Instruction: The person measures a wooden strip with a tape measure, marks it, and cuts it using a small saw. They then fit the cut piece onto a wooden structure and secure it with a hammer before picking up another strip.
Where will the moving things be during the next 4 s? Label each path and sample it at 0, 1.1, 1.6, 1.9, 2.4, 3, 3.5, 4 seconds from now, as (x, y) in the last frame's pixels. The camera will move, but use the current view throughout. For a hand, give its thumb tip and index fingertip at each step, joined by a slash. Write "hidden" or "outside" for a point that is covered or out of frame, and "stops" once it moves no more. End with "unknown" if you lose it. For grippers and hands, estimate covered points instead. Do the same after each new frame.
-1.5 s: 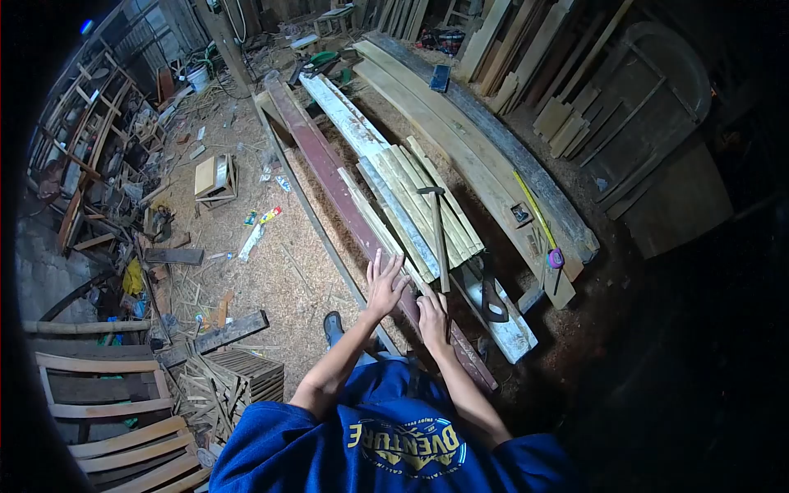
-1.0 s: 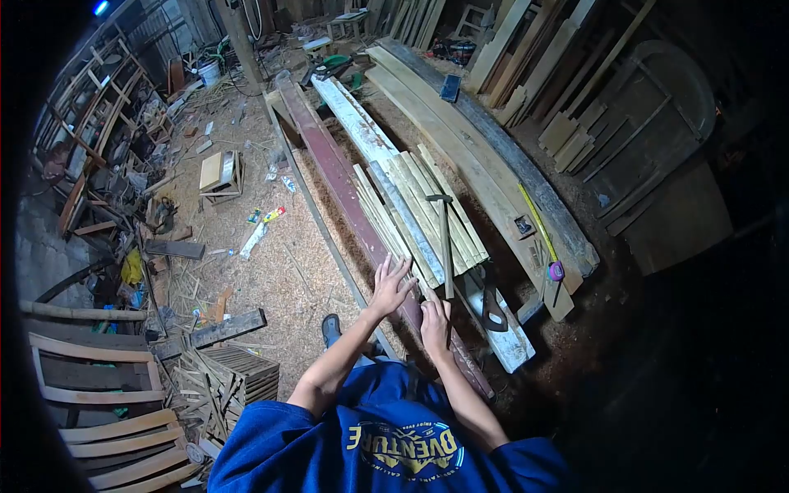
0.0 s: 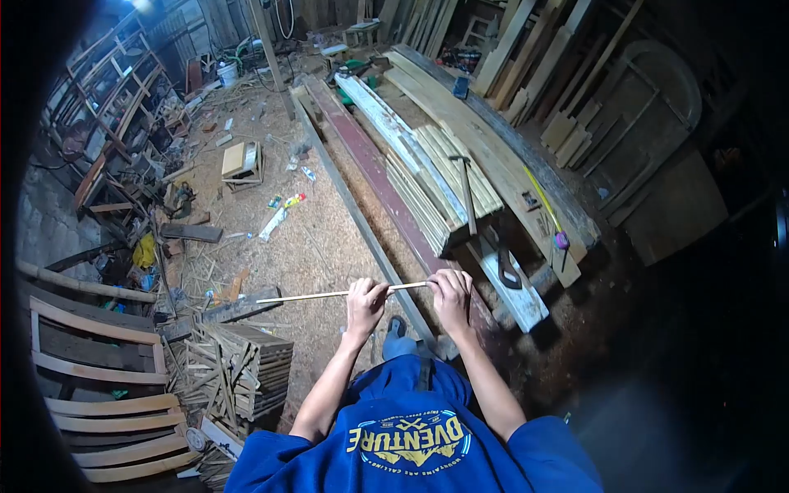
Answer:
thin pale wooden strip: (357, 292) (446, 335) (456, 335) (456, 336) (457, 333) (460, 333) (456, 333) (469, 325)
left hand: (389, 292)/(387, 286) (487, 323)/(488, 310) (497, 312)/(487, 300) (498, 313)/(489, 298) (499, 313)/(491, 298) (478, 317)/(471, 309) (488, 316)/(485, 307) (506, 311)/(501, 302)
right hand: (431, 284)/(433, 282) (515, 297)/(514, 296) (516, 298)/(515, 296) (516, 298)/(517, 298) (517, 298)/(516, 296) (463, 291)/(462, 286) (503, 287)/(503, 275) (531, 286)/(536, 271)

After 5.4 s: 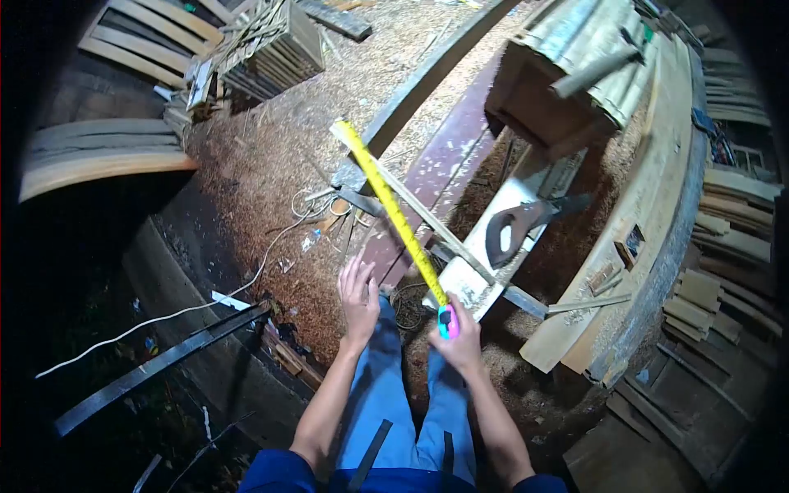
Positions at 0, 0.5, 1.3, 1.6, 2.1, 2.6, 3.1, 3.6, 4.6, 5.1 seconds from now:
thin pale wooden strip: (417, 206) (417, 206) (411, 202) (410, 207) (414, 217) (411, 215) (408, 214) (409, 217) (408, 224) (413, 224)
pink and teal tape measure with yellow blade: (449, 322) (442, 270) (455, 269) (465, 268) (457, 276) (473, 271) (462, 269) (466, 273) (463, 275) (453, 284)
left hand: (372, 281)/(372, 263) (389, 227)/(396, 202) (415, 233)/(430, 213) (414, 225)/(433, 213) (414, 225)/(432, 212) (414, 229)/(431, 213) (416, 229)/(429, 214) (414, 232)/(433, 216) (462, 247)/(459, 242) (460, 239)/(460, 232)
right hand: (436, 330)/(450, 296) (426, 276)/(439, 239) (443, 275)/(455, 240) (452, 271)/(467, 242) (453, 277)/(465, 253) (470, 279)/(478, 250) (460, 276)/(468, 247) (466, 279)/(475, 252) (463, 283)/(477, 255) (451, 300)/(462, 271)

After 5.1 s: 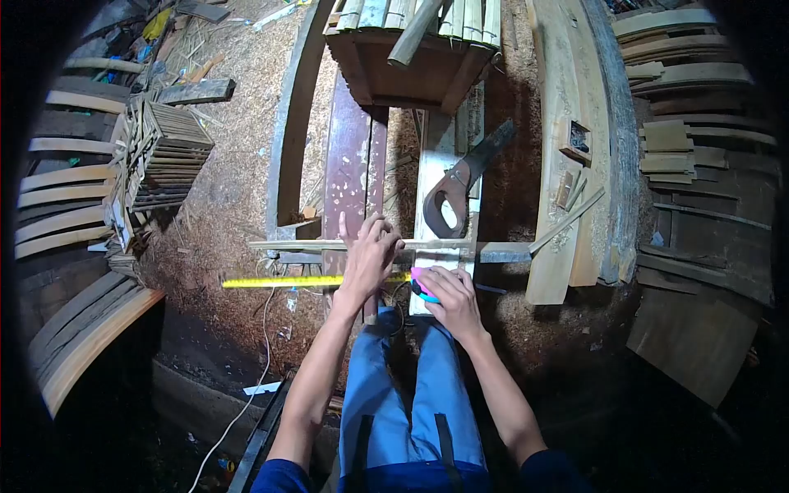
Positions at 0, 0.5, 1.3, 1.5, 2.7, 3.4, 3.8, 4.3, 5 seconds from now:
thin pale wooden strip: (361, 245) (283, 261) (492, 278) (516, 269) (533, 270) (384, 295) (332, 258) (345, 249) (347, 245)
pink and teal tape measure with yellow blade: (424, 283) (468, 286) (560, 291) (573, 291) (589, 245) (578, 246) stops
small hand saw with brown handle: (462, 176) (462, 176) (462, 176) (462, 176) (462, 176) (462, 176) (462, 178) (487, 220) (413, 263)
left hand: (402, 247)/(399, 239) (300, 251)/(304, 247) (514, 274)/(513, 267) (536, 270)/(535, 263) (557, 270)/(558, 262) (414, 271)/(413, 264) (372, 258)/(376, 246) (399, 239)/(387, 218) unknown
right hand: (428, 304)/(421, 275) (464, 311)/(464, 288) (571, 300)/(590, 284) (589, 292)/(604, 282) (604, 256)/(612, 237) (458, 268)/(464, 237) (426, 218)/(447, 193) (472, 233)/(499, 217) (409, 312)/(425, 292)

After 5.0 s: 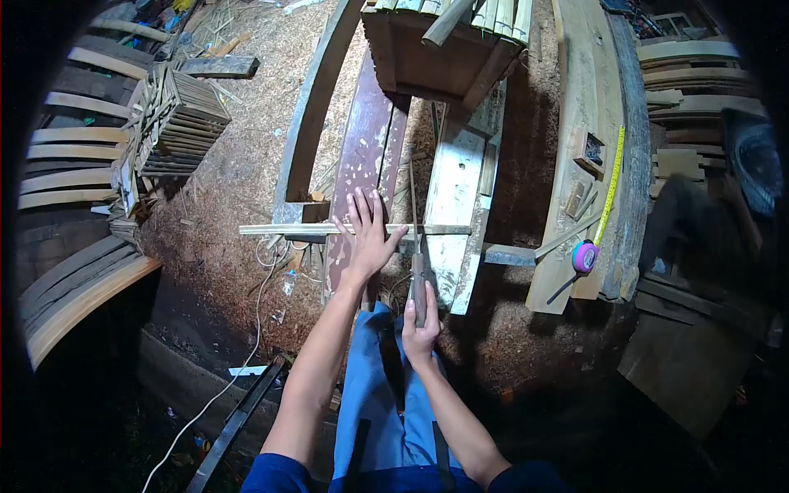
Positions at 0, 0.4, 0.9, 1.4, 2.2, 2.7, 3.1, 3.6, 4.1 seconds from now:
small hand saw with brown handle: (418, 253) (414, 258) (415, 262) (415, 265) (408, 242) (409, 247) (408, 232) (414, 251) (414, 247)
right hand: (409, 301)/(428, 282) (403, 309)/(423, 287) (405, 304)/(426, 282) (403, 308)/(420, 289) (396, 285)/(418, 264) (396, 290)/(419, 270) (396, 273)/(417, 257) (405, 299)/(422, 282) (405, 291)/(426, 268)

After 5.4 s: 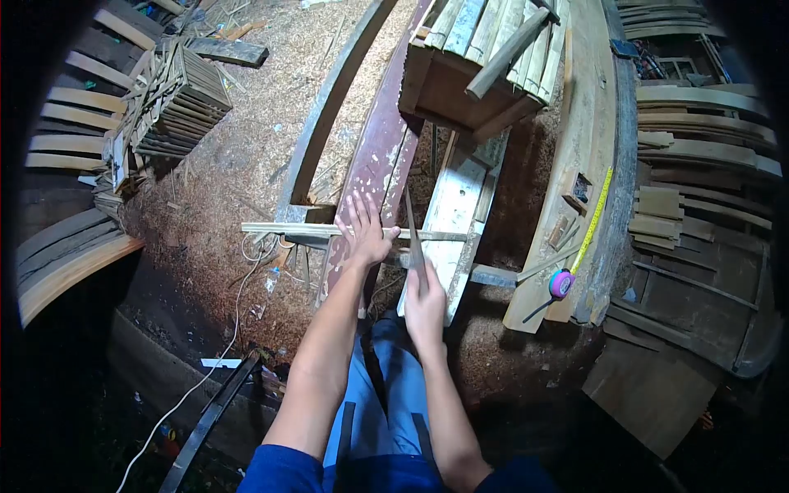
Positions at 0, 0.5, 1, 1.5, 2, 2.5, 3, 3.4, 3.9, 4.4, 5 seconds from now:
small hand saw with brown handle: (415, 246) (416, 249) (411, 247) (408, 259) (411, 247) (407, 263) (410, 243) stops
right hand: (415, 271)/(422, 260) (411, 273)/(419, 260) (404, 283)/(416, 270) (397, 299)/(409, 287) (402, 287)/(414, 274) (396, 306)/(408, 292) (398, 285)/(413, 272) (399, 289)/(411, 276) (400, 297)/(411, 283) (401, 293)/(414, 278) (409, 283)/(420, 269)

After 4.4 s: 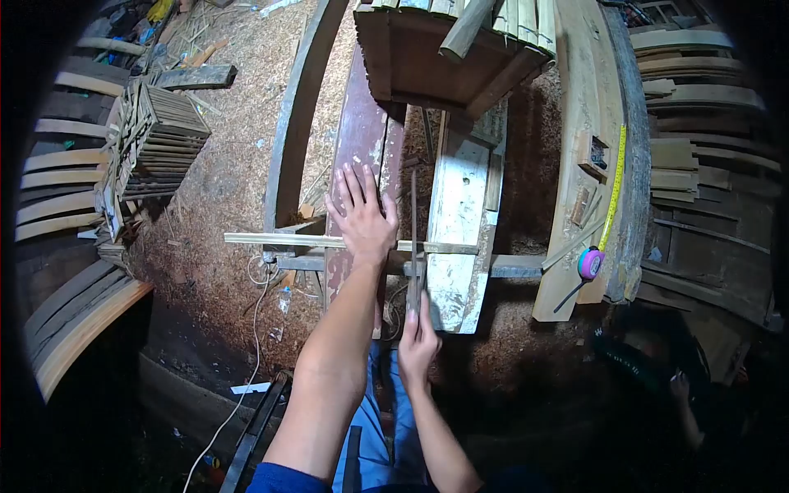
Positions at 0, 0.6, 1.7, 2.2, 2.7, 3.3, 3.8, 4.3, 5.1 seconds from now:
thin pale wooden strip: (351, 243) (356, 238) (353, 236) (350, 235) (350, 233) (353, 227) stops
small hand saw with brown handle: (414, 259) (413, 257) (416, 265) (418, 265) (419, 253) (423, 265) (420, 253) (419, 224) (414, 206)
left hand: (384, 196)/(364, 166) (379, 184)/(360, 158) (386, 188)/(365, 158) (385, 194)/(361, 163) (380, 189)/(359, 160) (391, 186)/(368, 156) (386, 184)/(363, 154) (378, 174)/(354, 147) (380, 173)/(358, 144)
right hand: (412, 312)/(425, 291) (419, 300)/(430, 281) (417, 316)/(428, 298) (422, 325)/(433, 302) (431, 300)/(437, 282) (429, 319)/(433, 309) (423, 302)/(436, 277) (426, 263)/(433, 248) (416, 232)/(425, 217)

